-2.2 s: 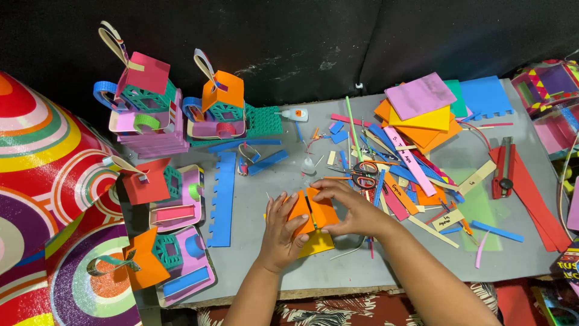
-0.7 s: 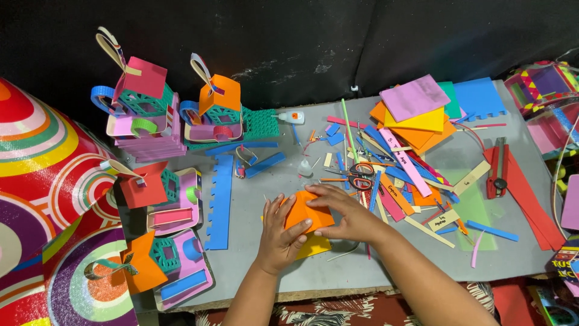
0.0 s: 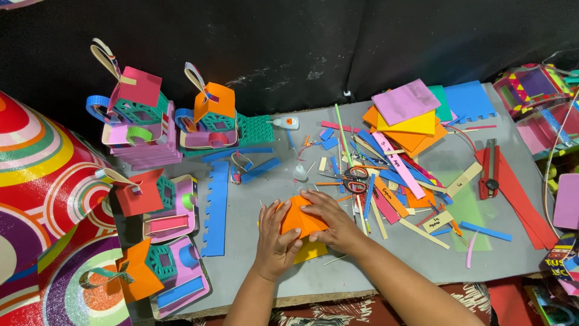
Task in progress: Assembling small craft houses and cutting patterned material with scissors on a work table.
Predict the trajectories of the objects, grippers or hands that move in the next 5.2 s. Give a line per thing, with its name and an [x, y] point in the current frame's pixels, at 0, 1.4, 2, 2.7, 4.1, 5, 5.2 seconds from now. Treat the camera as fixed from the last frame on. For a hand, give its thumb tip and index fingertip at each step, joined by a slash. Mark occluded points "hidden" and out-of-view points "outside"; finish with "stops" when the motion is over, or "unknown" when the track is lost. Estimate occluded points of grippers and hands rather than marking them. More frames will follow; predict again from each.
loose orange foam roof panel: [310, 216] [313, 215] [229, 232] [276, 230] [280, 227] stops
translucent white glue bottle: [300, 173] [301, 174] [367, 200] [392, 217] [347, 219] stops
teal craft house with yellow base and orange roof: [298, 236] [298, 236] [298, 236] [301, 228] stops
left hand: [300, 239]/[302, 231] [313, 237]/[297, 212] [192, 223]/[220, 224] [296, 243]/[279, 209] [297, 241]/[280, 216] stops
right hand: [312, 240]/[300, 209] [297, 184]/[303, 167] [364, 211]/[363, 199] [389, 222]/[389, 217] [344, 221]/[348, 219] stops

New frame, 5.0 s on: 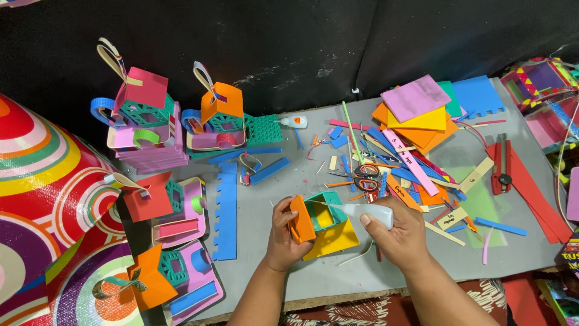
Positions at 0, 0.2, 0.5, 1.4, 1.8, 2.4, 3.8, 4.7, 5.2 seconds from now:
translucent white glue bottle: [372, 215] [374, 215] [373, 215] [374, 216] [377, 216] [380, 213] [401, 224] [383, 211] [386, 214]
right hand: [364, 217]/[368, 214] [366, 217]/[368, 213] [365, 218]/[368, 213] [366, 218]/[369, 216] [370, 218]/[373, 215] [377, 213]/[378, 213] [394, 226]/[399, 226] [380, 211]/[382, 212] [383, 214]/[385, 216]

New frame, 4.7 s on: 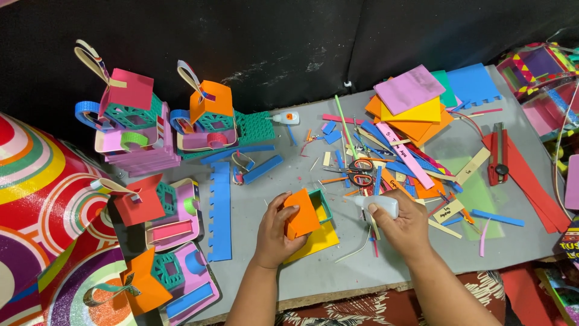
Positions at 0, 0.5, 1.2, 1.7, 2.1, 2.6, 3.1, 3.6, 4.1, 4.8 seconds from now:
translucent white glue bottle: [378, 206] [381, 208] [384, 214] [387, 218] [388, 221] [388, 224] [387, 224] [389, 224] stops
right hand: [375, 206]/[377, 207] [379, 209]/[380, 210] [381, 215]/[382, 215] [382, 219]/[384, 220] [383, 221]/[386, 223] [382, 227]/[386, 229] [381, 227]/[386, 230] [383, 226]/[387, 229] [386, 225]/[389, 225] [389, 223]/[390, 225]

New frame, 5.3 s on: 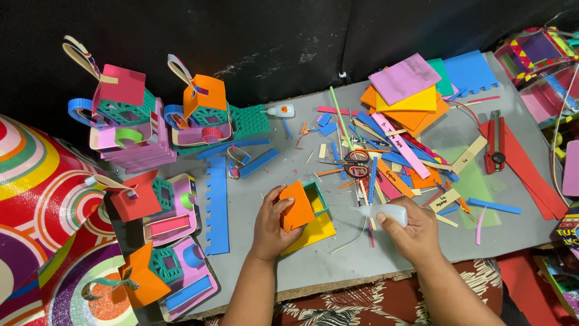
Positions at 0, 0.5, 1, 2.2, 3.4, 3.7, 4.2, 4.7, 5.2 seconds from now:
loose orange foam roof panel: [291, 209] [291, 209] [291, 208] [250, 252] [332, 209] [324, 211] stops
translucent white glue bottle: [386, 214] [386, 216] [390, 212] [313, 137] stops
left hand: [306, 222]/[294, 200] [305, 222]/[294, 200] [306, 222]/[294, 200] [224, 250]/[235, 216] [320, 249]/[297, 213] [322, 243]/[299, 213] [323, 239]/[299, 214] stops
right hand: [381, 214]/[384, 215] [381, 218]/[384, 219] [385, 214]/[387, 212] [307, 145]/[311, 131] [344, 209]/[342, 203] [336, 211]/[340, 206] [334, 212]/[339, 210] [333, 212]/[339, 206] [336, 214]/[342, 205]

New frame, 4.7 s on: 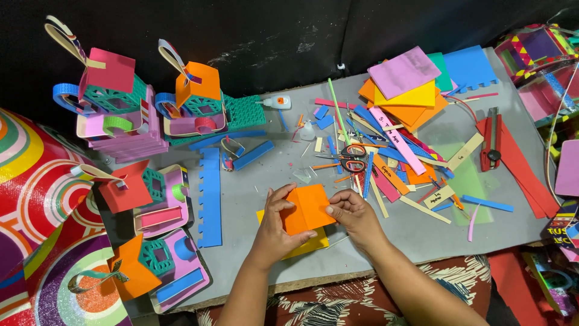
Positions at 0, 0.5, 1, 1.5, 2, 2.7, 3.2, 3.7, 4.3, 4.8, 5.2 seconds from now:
left hand: [317, 232]/[294, 205] [317, 233]/[293, 206] [318, 234]/[294, 205] [318, 239]/[304, 213] [319, 238]/[300, 215] [319, 237]/[298, 213] [319, 240]/[299, 214] [314, 238]/[309, 209] [304, 222]/[308, 211] stops
right hand: [326, 207]/[332, 200] [329, 209]/[335, 200] [324, 210]/[329, 201] [323, 211]/[325, 200] [319, 215]/[320, 202] [314, 224]/[302, 202] [313, 219]/[300, 201] [315, 215]/[305, 194] [312, 221]/[305, 190] [322, 216]/[315, 186] [321, 238]/[323, 198]

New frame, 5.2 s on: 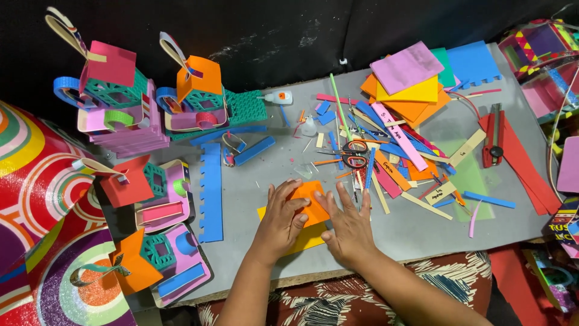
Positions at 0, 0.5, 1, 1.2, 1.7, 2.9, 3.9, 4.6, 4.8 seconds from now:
left hand: [307, 216]/[309, 205] [307, 217]/[310, 205] [308, 216]/[301, 198] [306, 216]/[298, 199] [290, 194]/[297, 185] [292, 201]/[306, 202] [293, 184]/[296, 188] [290, 190]/[288, 184] [302, 241]/[292, 221]
right hand: [323, 232]/[325, 192] [327, 243]/[330, 194] [318, 235]/[321, 183] [322, 234]/[325, 184] [311, 235]/[301, 189] [312, 229]/[309, 216] [313, 205]/[298, 186] [323, 201]/[311, 182] [333, 207]/[326, 198]

